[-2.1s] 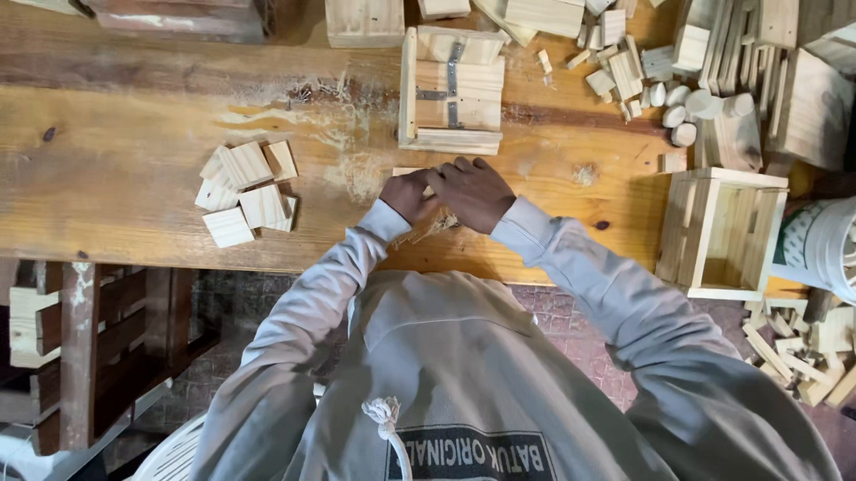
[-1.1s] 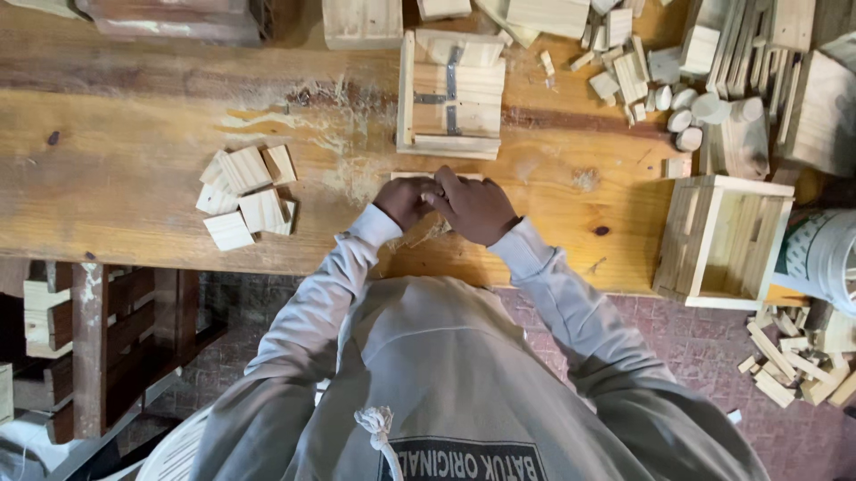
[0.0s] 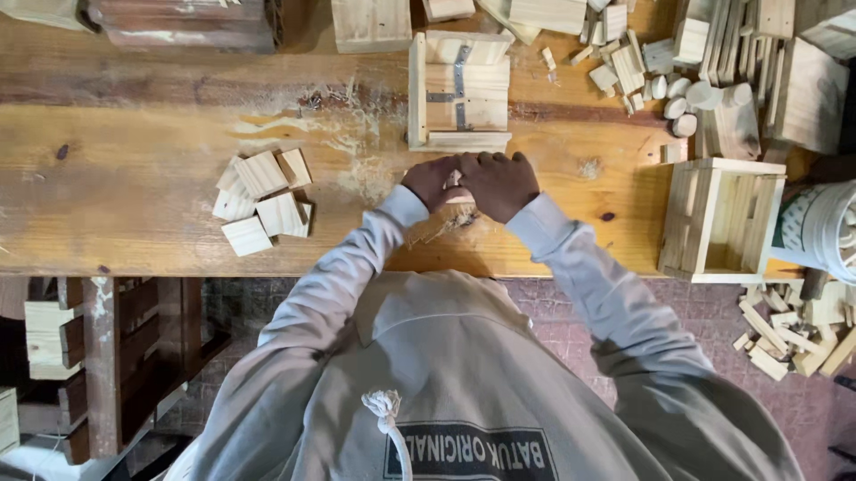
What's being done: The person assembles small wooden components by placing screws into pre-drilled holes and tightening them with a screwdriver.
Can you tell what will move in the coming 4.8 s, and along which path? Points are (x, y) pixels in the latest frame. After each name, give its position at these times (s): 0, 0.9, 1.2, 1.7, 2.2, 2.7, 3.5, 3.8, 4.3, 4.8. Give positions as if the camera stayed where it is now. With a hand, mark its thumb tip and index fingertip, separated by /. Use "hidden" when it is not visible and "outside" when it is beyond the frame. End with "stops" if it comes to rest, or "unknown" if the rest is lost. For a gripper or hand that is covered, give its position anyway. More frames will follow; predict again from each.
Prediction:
black-handled screwdriver: hidden hidden (478, 198) (507, 210) (502, 222) (499, 222) (499, 223) (492, 224) (503, 223) (490, 221)
long drilled wooden board: (452, 188) (455, 185) (452, 184) (472, 187) stops
left hand: (471, 190)/(463, 171) (452, 195)/(455, 173) (431, 208)/(427, 158) (449, 217)/(448, 182) (467, 204)/(452, 184) stops
right hand: (468, 179)/(471, 165) (469, 192)/(482, 196) (481, 206)/(500, 205) (507, 218)/(525, 227) (507, 220)/(505, 233) (498, 227)/(512, 239) (497, 216)/(504, 231) (501, 243)/(508, 236) (508, 220)/(507, 234) (499, 238)/(507, 232)

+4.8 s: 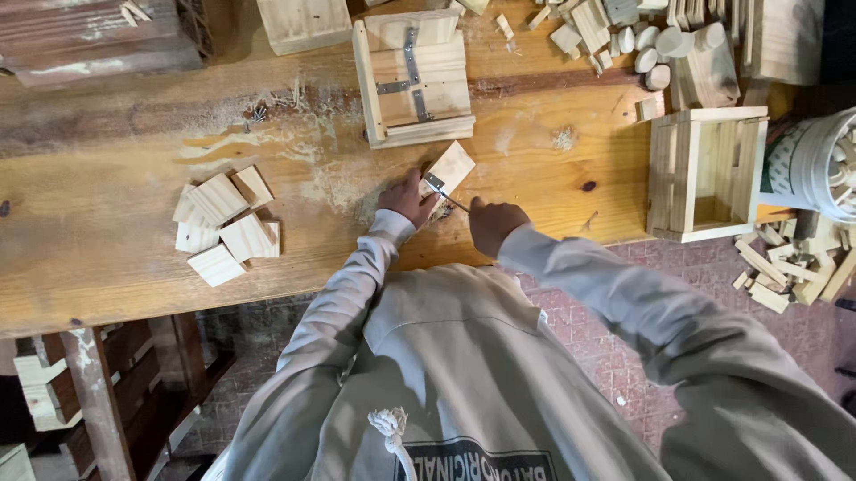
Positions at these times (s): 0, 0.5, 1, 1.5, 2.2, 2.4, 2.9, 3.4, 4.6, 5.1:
right hand: (478, 227)/(486, 218) (479, 223)/(482, 226) (470, 215)/(485, 221) (475, 227)/(479, 215) (469, 227)/(478, 224) (470, 235)/(475, 218) (478, 209)/(482, 225) (466, 229)/(470, 216) (480, 201)/(484, 198) (483, 208)/(494, 213)

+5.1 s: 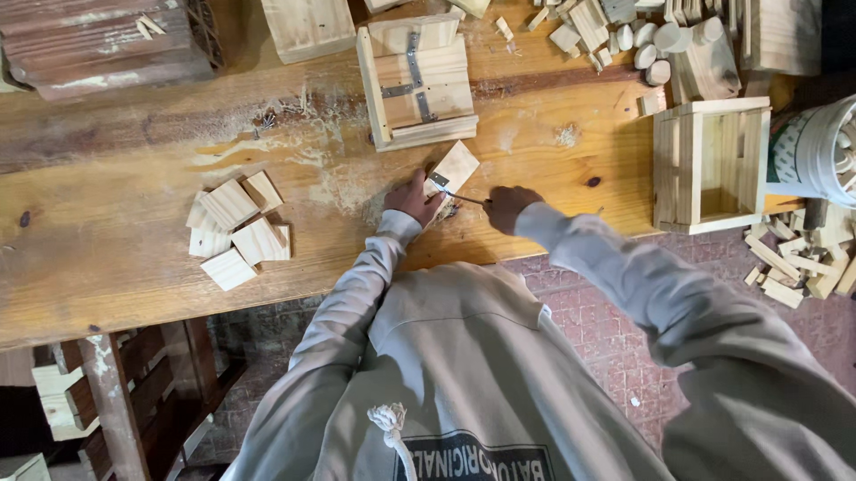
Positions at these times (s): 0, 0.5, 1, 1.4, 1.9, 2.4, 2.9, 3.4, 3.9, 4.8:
right hand: (488, 207)/(499, 211) (485, 208)/(498, 200) (489, 213)/(488, 233) (487, 214)/(487, 232) (486, 215)/(487, 232) (487, 215)/(488, 232) (487, 212)/(486, 229) (484, 210)/(483, 225) (485, 214)/(491, 228) (491, 209)/(493, 225)

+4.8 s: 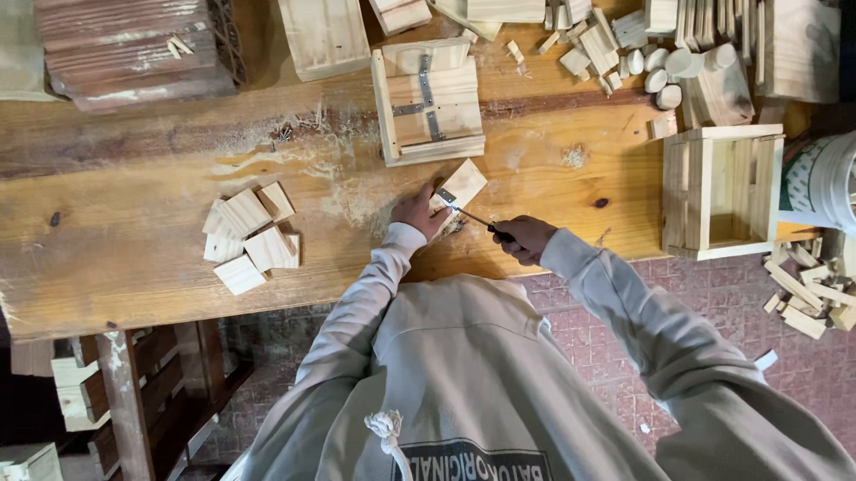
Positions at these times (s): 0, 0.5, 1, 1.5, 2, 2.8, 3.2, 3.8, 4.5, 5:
black-handled screwdriver: (488, 226) (487, 227) (479, 226) (482, 222) (477, 221) (488, 223) (481, 220) (477, 216) (464, 207) hidden
left hand: (450, 211)/(432, 191) (449, 210)/(433, 194) (451, 211)/(435, 195) (452, 209)/(435, 188) (451, 209)/(436, 189) (451, 208)/(435, 186) (453, 209)/(436, 188) (452, 210)/(434, 189) (441, 213)/(444, 200) (471, 222)/(472, 202)
right hand: (495, 226)/(496, 242) (495, 226)/(494, 241) (487, 247)/(500, 241) (484, 234)/(498, 236) (479, 232)/(493, 236) (492, 221)/(495, 236) (503, 231)/(499, 218) (497, 222)/(497, 216) (457, 206)/(477, 204) (475, 228)/(473, 205)

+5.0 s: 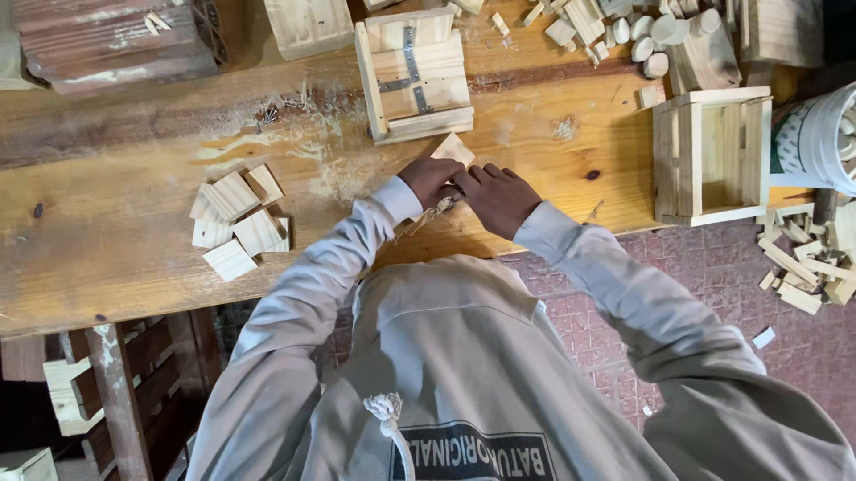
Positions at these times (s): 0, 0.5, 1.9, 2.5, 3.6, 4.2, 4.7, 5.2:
black-handled screwdriver: hidden hidden (504, 135) (497, 160) (488, 153) stops
long drilled wooden board: (443, 164) (443, 175) (441, 168) (438, 175) (433, 177) (417, 177) stops
metal L-bracket: hidden hidden (430, 173) hidden (427, 176) (423, 168) (398, 140) (329, 102)
left hand: (463, 196)/(463, 176) (467, 194)/(468, 178) (441, 195)/(442, 185) (448, 190)/(437, 188) (398, 180)/(399, 184) (284, 115)/(278, 107) (293, 108)/(274, 95) (318, 113)/(320, 106)
right hand: (466, 199)/(463, 175) (464, 190)/(464, 171) (535, 141)/(531, 139) (500, 193)/(509, 178) (403, 191)/(400, 189) (421, 176)/(419, 160) (394, 141)/(396, 136) (353, 128)/(356, 112)

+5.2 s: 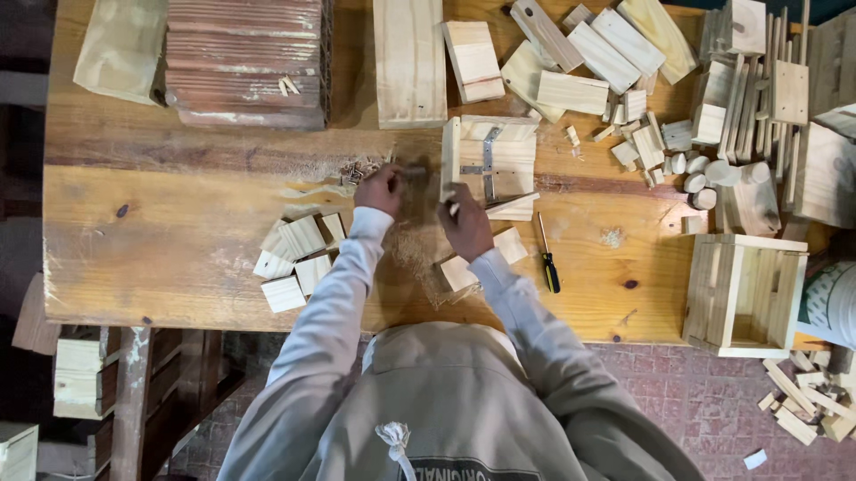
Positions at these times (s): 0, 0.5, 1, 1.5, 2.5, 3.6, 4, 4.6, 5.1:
black-handled screwdriver: (547, 254) (547, 254) (547, 254) (547, 254) (569, 248) (503, 241) (503, 244) hidden hidden
long drilled wooden board: (483, 259) (484, 261) (500, 247) (596, 216) (605, 228) stops
metal L-bracket: (412, 171) (406, 146) stops
small wooden panel with attached bracket: (507, 206) (507, 206) (507, 206) (499, 206) (474, 249) (483, 263) stops
left hand: (399, 178)/(401, 172) (401, 154)/(394, 141) (426, 225)/(425, 227) (498, 216)/(493, 190) (470, 275)/(472, 258) (495, 246)/(497, 234) (490, 246)/(494, 238) (494, 253)/(493, 246) (487, 244)/(487, 245)
right hand: (436, 207)/(442, 193) (484, 275)/(479, 243) (503, 273)/(512, 235) (575, 230)/(612, 213) (574, 257)/(589, 249) (490, 247)/(505, 237) (490, 251)/(505, 242) (494, 258)/(484, 239) (486, 243)/(503, 233)

